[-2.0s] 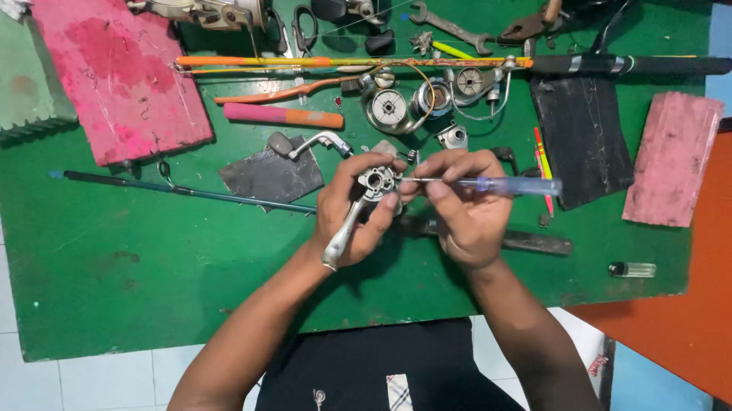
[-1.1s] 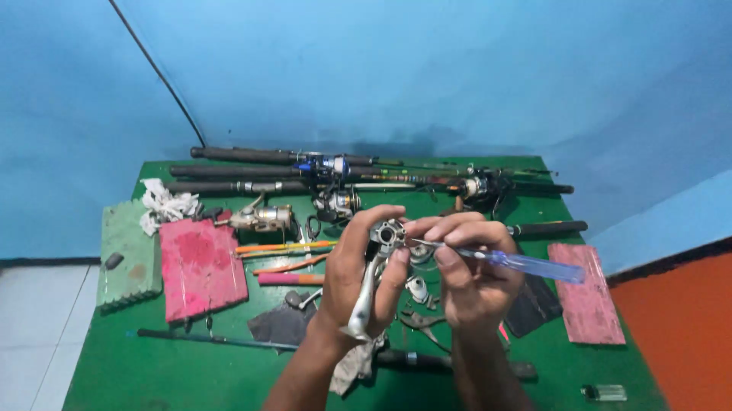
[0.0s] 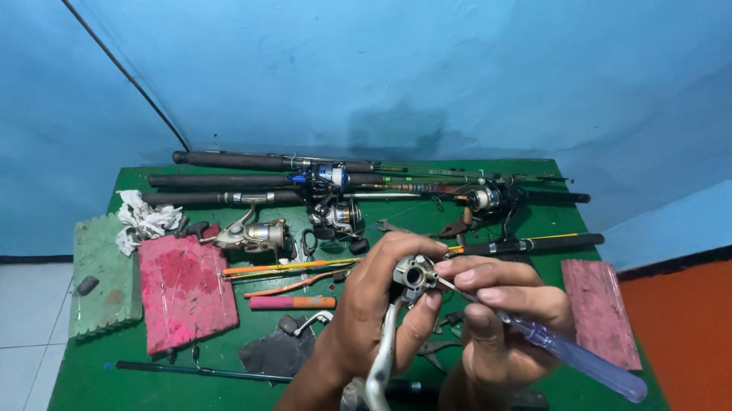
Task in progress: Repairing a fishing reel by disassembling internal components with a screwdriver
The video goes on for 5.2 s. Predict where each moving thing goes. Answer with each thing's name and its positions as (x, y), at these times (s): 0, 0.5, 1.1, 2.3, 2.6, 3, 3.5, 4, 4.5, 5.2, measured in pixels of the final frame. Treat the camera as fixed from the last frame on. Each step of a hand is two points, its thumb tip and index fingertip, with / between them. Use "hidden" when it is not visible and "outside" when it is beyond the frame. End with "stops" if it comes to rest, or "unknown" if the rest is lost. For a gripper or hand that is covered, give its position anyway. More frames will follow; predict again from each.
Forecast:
left hand: (432, 298)/(437, 249) (439, 297)/(439, 250) (437, 300)/(439, 253) (438, 302)/(447, 253) (436, 294)/(441, 245) (438, 290)/(438, 241) (444, 295)/(443, 245) stops
right hand: (476, 318)/(496, 298) (475, 316)/(505, 305) (473, 319)/(502, 309) (477, 306)/(506, 299) (470, 306)/(500, 298) (475, 301)/(503, 294) (483, 308)/(508, 302) (472, 312)/(502, 305) (473, 312)/(503, 309) (474, 319)/(507, 311)

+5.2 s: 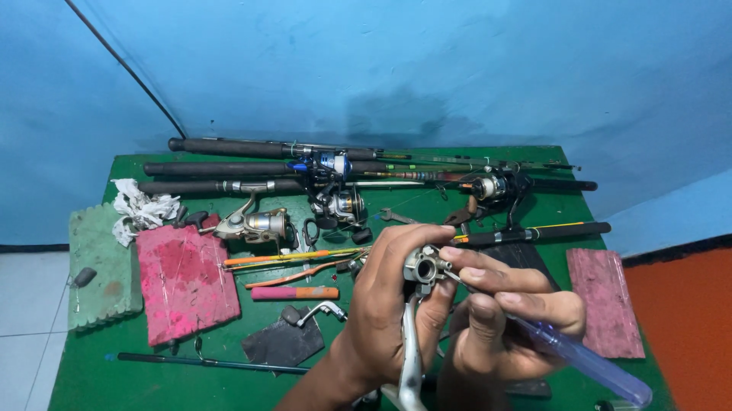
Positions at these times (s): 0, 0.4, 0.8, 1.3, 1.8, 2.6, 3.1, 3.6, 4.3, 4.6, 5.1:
silver fishing reel body: (416, 292) (416, 291) (416, 291) (383, 290) (386, 295) (400, 290) stops
screwdriver with translucent purple handle: (542, 333) (546, 326) (550, 324) (560, 305) (549, 299) (538, 332) (530, 336) (534, 333) (541, 329) (539, 327) (537, 324)
left hand: (452, 284)/(444, 229) (451, 283)/(448, 230) (452, 282)/(450, 230) (437, 292)/(429, 246) (444, 290)/(433, 251) (437, 296)/(444, 245) (433, 294)/(438, 240) (433, 297)/(441, 243) (441, 284)/(437, 234) (439, 278)/(436, 231) (435, 275)/(435, 228)
right hand: (481, 308)/(516, 299) (486, 299)/(518, 291) (488, 291)/(521, 286) (508, 286)/(527, 281) (493, 288)/(517, 278) (478, 311)/(516, 301) (467, 311)/(504, 303) (472, 314)/(505, 299) (480, 306)/(512, 295) (478, 301)/(510, 293) (474, 295)/(506, 287)

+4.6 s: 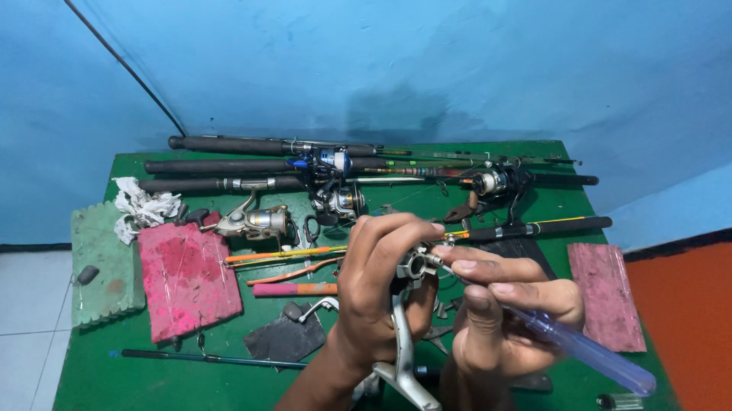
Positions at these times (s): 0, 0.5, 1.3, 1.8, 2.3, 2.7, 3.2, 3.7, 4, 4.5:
silver fishing reel body: (401, 289) (403, 286) (404, 284) (401, 283) (402, 298) (394, 303) stops
screwdriver with translucent purple handle: (539, 323) (537, 320) (545, 324) (535, 330) (554, 317) (555, 309) (546, 303) (539, 297) stops
left hand: (438, 275)/(435, 228) (434, 272)/(434, 224) (439, 287)/(451, 239) (439, 284)/(449, 239) (436, 300)/(456, 249) (404, 320)/(452, 266) (407, 323)/(458, 267) (414, 312)/(456, 259) (412, 321)/(460, 267) (422, 314)/(457, 258)
right hand: (478, 298)/(510, 289) (474, 292)/(506, 283) (491, 296)/(522, 288) (473, 301)/(508, 292) (487, 303)/(521, 290) (499, 314)/(537, 298) (487, 311)/(525, 295) (479, 306)/(518, 289) (492, 308)/(524, 288) (485, 307)/(523, 286)

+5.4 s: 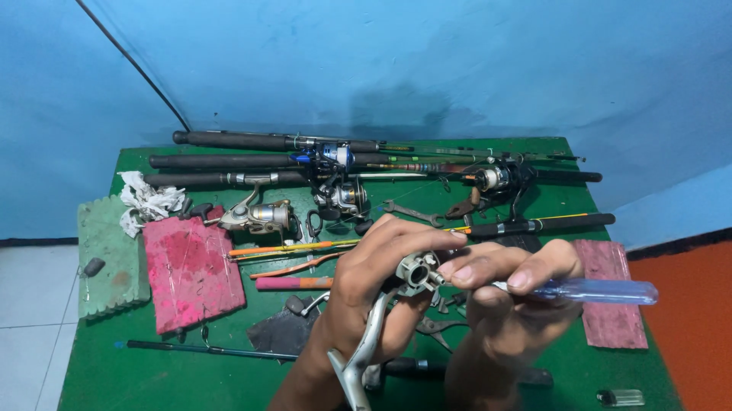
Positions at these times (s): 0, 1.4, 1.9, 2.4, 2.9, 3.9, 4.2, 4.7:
silver fishing reel body: (395, 290) (399, 284) (399, 283) (404, 273) (398, 269) (416, 283) stops
screwdriver with translucent purple handle: (544, 289) (550, 288) (552, 290) (558, 284) (550, 284) (554, 301) (548, 318) (550, 317)
left hand: (431, 299)/(455, 245) (432, 295)/(457, 246) (432, 297)/(457, 241) (435, 292)/(459, 231) (431, 284)/(459, 230) (450, 282)/(452, 231) (458, 278)/(448, 232) (453, 283)/(448, 234)
right hand: (487, 296)/(523, 280) (490, 283)/(527, 273) (490, 287)/(528, 277) (493, 278)/(534, 268) (487, 280)/(527, 269) (494, 286)/(535, 283) (494, 305)/(532, 296) (495, 308)/(532, 295)

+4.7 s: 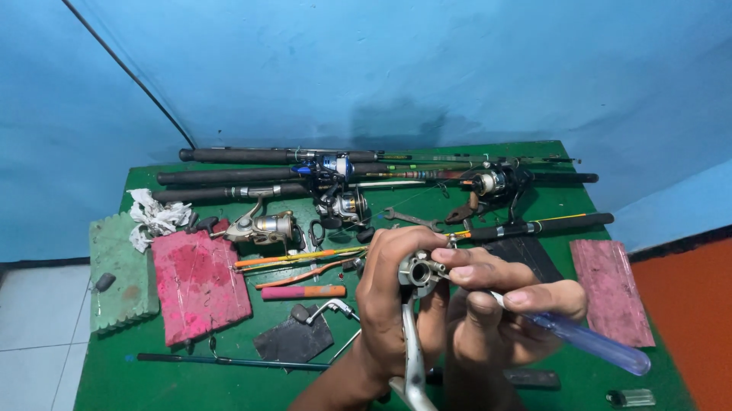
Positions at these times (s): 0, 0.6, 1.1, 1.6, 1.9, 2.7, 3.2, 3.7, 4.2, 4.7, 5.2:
silver fishing reel body: (411, 293) (410, 291) (413, 290) (412, 291) (413, 291) (414, 287) (415, 288) (411, 292) (375, 275) (378, 277) (388, 290)
screwdriver with translucent purple handle: (538, 317) (536, 319) (510, 329) (502, 333) (502, 333) (495, 330) (495, 329) (521, 334) (515, 303) (525, 312) (492, 327)
left hand: (445, 287)/(438, 240) (444, 281)/(440, 239) (445, 281)/(435, 236) (441, 286)/(433, 236) (442, 285)/(434, 237) (438, 281)/(431, 230) (440, 283)/(432, 232) (444, 288)/(438, 239) (415, 270)/(433, 244) (421, 273)/(426, 236) (421, 286)/(420, 236)
right hand: (485, 311)/(520, 297) (486, 303)/(521, 296) (455, 317)/(497, 309) (452, 312)/(490, 309) (454, 317)/(489, 312) (445, 321)/(477, 309) (450, 313)/(482, 308) (479, 316)/(513, 307) (468, 259)/(502, 273) (462, 290)/(496, 280) (439, 293)/(467, 290)

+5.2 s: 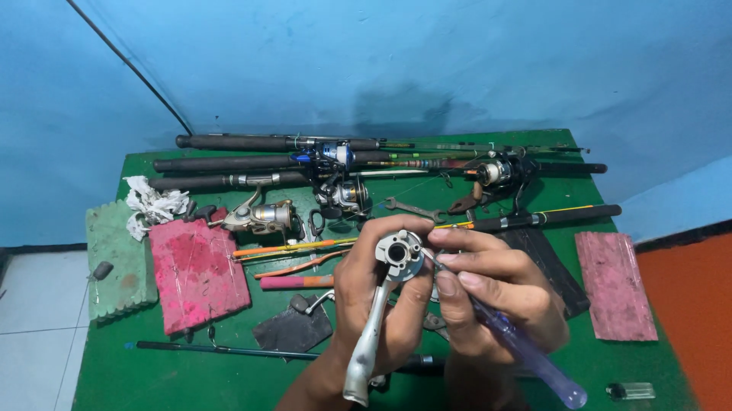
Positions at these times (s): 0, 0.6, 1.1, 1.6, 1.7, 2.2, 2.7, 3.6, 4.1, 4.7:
silver fishing reel body: (390, 282) (392, 281) (394, 283) (398, 286) (399, 286) (397, 285) (399, 288) (403, 306) (413, 306) (414, 306)
screwdriver with translucent purple handle: (498, 321) (490, 327) (490, 330) (488, 332) (491, 332) (492, 331) (500, 332) (508, 342) (524, 345) (526, 350)
left hand: (425, 278)/(424, 226) (431, 273)/(426, 231) (430, 276)/(428, 232) (428, 280)/(430, 234) (432, 283)/(432, 235) (433, 278)/(432, 234) (443, 284)/(441, 241) (450, 296)/(455, 258) (458, 298)/(473, 260) (460, 307)/(476, 260)
right hand: (443, 285)/(472, 283) (434, 284)/(469, 287) (438, 286)/(470, 290) (440, 289)/(472, 294) (442, 294)/(475, 295) (443, 287)/(473, 292) (458, 298)/(496, 298) (466, 307)/(503, 313) (480, 309)/(516, 312) (475, 312)/(512, 315)

